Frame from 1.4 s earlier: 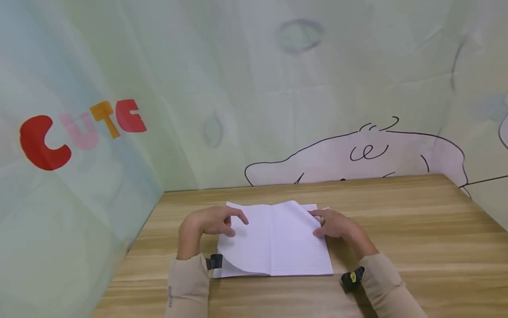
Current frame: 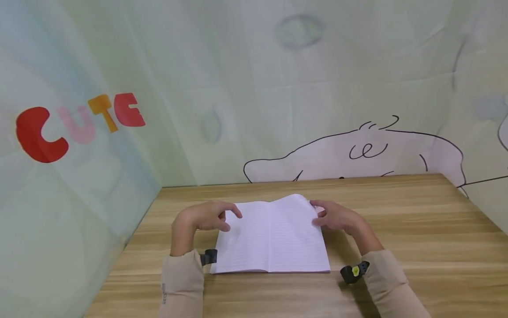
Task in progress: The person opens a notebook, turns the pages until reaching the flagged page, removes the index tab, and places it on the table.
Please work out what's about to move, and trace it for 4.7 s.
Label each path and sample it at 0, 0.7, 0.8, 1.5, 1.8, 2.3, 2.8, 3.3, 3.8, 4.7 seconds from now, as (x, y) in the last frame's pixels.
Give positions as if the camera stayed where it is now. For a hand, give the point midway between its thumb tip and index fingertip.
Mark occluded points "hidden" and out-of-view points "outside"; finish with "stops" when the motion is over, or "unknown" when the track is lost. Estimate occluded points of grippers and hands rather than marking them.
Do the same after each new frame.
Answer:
left hand: (226, 223) (230, 224) (230, 224) (232, 224) (233, 225) (236, 227) (237, 227) (241, 227) (251, 216) (261, 224)
right hand: (301, 212) (300, 221) (299, 221) (297, 216) (296, 207) (289, 213) (289, 210) (276, 218) (270, 219) (261, 220)

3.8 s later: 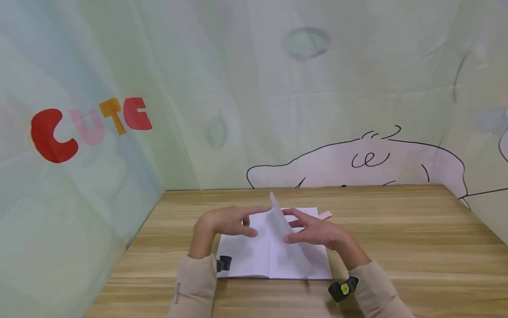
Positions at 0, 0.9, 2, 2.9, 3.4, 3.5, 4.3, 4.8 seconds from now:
left hand: (254, 221) (264, 228) (245, 222) (234, 229) (232, 232) (230, 232) (222, 236) (218, 239)
right hand: (272, 224) (264, 224) (265, 230) (293, 220) (298, 221) (299, 222) (298, 229) (295, 230)

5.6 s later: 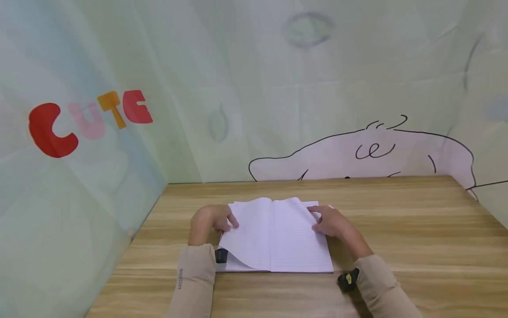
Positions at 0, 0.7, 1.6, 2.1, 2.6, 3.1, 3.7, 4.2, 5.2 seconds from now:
left hand: (224, 228) (221, 230) (222, 225) (219, 225) (222, 223) (240, 209) (245, 204) (257, 201) (264, 206)
right hand: (299, 218) (290, 219) (296, 204) (295, 203) (287, 216) (281, 211) (274, 212) (269, 209) (267, 210)

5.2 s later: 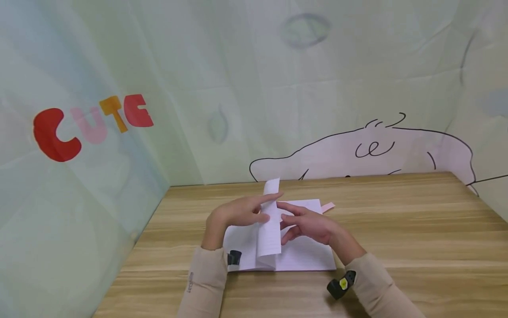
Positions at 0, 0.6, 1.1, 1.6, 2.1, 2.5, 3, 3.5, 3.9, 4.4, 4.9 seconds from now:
left hand: (266, 205) (260, 210) (253, 215) (247, 222) (235, 228) (230, 229) (225, 231) stops
right hand: (269, 210) (268, 212) (275, 208) (292, 205) (305, 204) (311, 202) (311, 205) (310, 204) (309, 204) (310, 213) (308, 216)

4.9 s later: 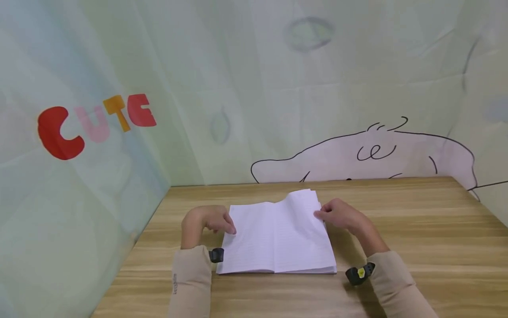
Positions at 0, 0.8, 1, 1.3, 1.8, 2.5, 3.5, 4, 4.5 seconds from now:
left hand: (226, 232) (260, 233) (260, 231) (262, 231) (274, 222) (281, 219) (260, 212) (248, 211) (244, 214)
right hand: (309, 218) (303, 214) (301, 213) (295, 210) (294, 206) (291, 215) (302, 211) (306, 212) (312, 217)

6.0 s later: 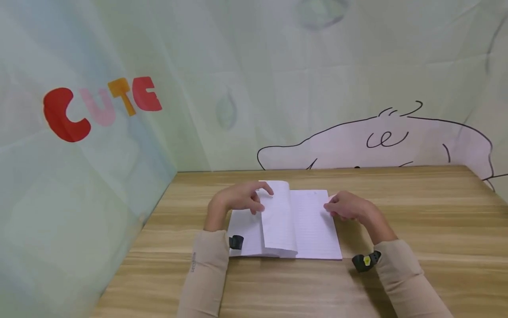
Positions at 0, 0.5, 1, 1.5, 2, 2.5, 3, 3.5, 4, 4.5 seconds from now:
left hand: (257, 203) (240, 207) (229, 211) (232, 215) (232, 220) (236, 220) (235, 220) (234, 219) (245, 211) (260, 200)
right hand: (315, 211) (318, 202) (313, 206) (311, 208) (311, 210) (308, 211) (299, 214) (305, 202) (313, 191) (309, 189)

